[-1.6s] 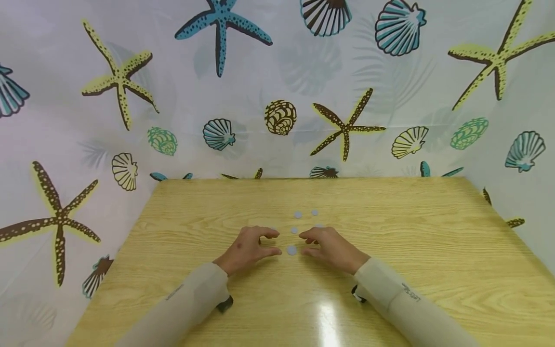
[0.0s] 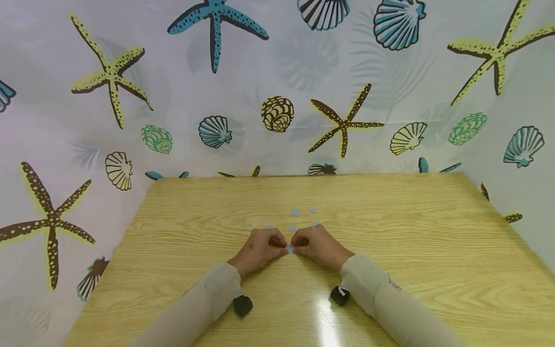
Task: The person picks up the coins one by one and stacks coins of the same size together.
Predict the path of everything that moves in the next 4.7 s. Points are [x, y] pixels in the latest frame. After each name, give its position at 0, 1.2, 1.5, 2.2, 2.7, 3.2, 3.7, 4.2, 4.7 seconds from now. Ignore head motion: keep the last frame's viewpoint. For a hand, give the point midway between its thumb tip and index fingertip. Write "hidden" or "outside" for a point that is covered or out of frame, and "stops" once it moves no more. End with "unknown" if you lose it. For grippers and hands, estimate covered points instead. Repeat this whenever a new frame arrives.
large silver coin: [290, 249] [285, 263] [281, 272] [276, 283] stops
left hand: [289, 245] [284, 258] [280, 265] [275, 275] [274, 279] [271, 263] [268, 234] [271, 228] [272, 226]
right hand: [293, 246] [289, 259] [285, 267] [279, 277] [278, 281] stops

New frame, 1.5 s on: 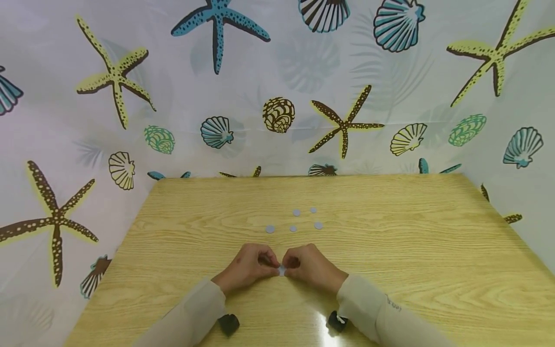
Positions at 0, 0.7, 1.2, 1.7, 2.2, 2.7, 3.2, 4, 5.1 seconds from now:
large silver coin: [282, 271] [277, 282] stops
large silver coin: [270, 228] [270, 228] [270, 228] [270, 228] [270, 228] [270, 228] [270, 229] [265, 234] [261, 260]
left hand: [281, 264] [276, 274] [274, 278] [272, 262] [268, 234] [272, 227] [273, 226] [268, 230] [263, 255]
right hand: [286, 266] [280, 276] [278, 280] stops

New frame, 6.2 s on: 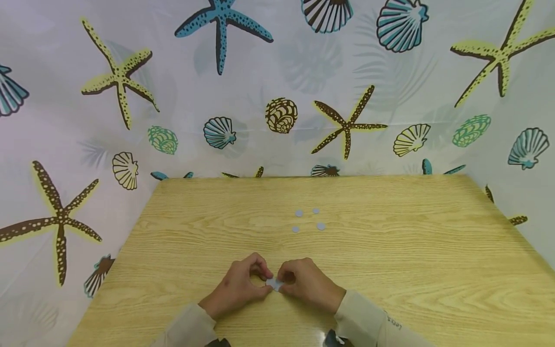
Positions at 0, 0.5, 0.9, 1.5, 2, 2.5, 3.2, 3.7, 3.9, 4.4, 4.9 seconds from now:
right hand: [281, 280] [281, 281] [283, 280] [284, 280] [284, 279] [287, 272] [298, 237] [302, 217] [301, 212] stops

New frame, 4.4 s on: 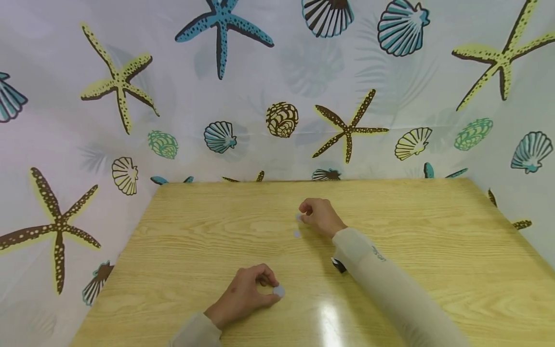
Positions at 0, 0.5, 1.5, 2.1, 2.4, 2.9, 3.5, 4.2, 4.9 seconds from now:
medium silver coin: [299, 217] [299, 217] [299, 220] [307, 222] [309, 222] [312, 232] [311, 248] [308, 268] [309, 283]
right hand: [300, 212] [301, 215] [299, 218] [306, 218] [310, 219] [313, 228] [311, 244] [308, 263] [309, 278]

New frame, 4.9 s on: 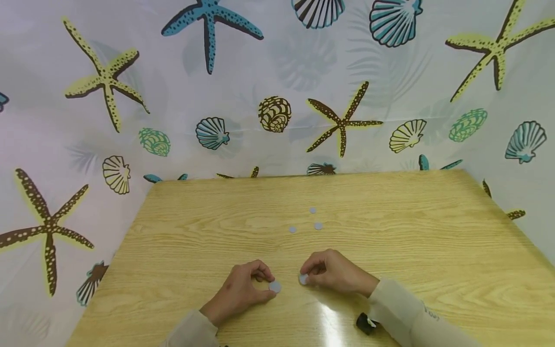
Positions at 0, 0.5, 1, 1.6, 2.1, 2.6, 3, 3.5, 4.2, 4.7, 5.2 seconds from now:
left hand: [276, 280] [276, 280] [280, 280] [293, 282] [299, 283] stops
right hand: [303, 273] [304, 280] [304, 282] [305, 282] [306, 283] [306, 284] [306, 284] [318, 256] [320, 223] stops

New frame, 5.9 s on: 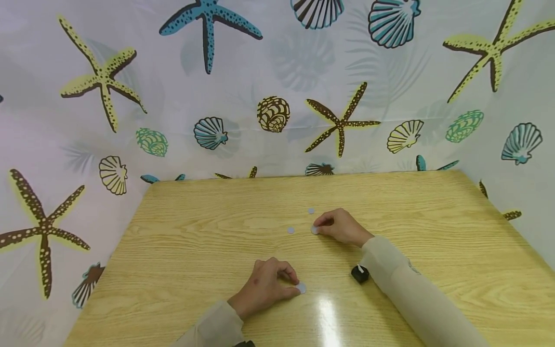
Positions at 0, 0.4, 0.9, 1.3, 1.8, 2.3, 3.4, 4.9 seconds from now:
medium silver coin: [315, 229] [316, 237] [316, 248] [315, 259] [313, 271] [311, 277] [303, 286] [302, 287]
right hand: [314, 226] [318, 231] [317, 242] [315, 252] [315, 263] [312, 270] [306, 279] [306, 281]

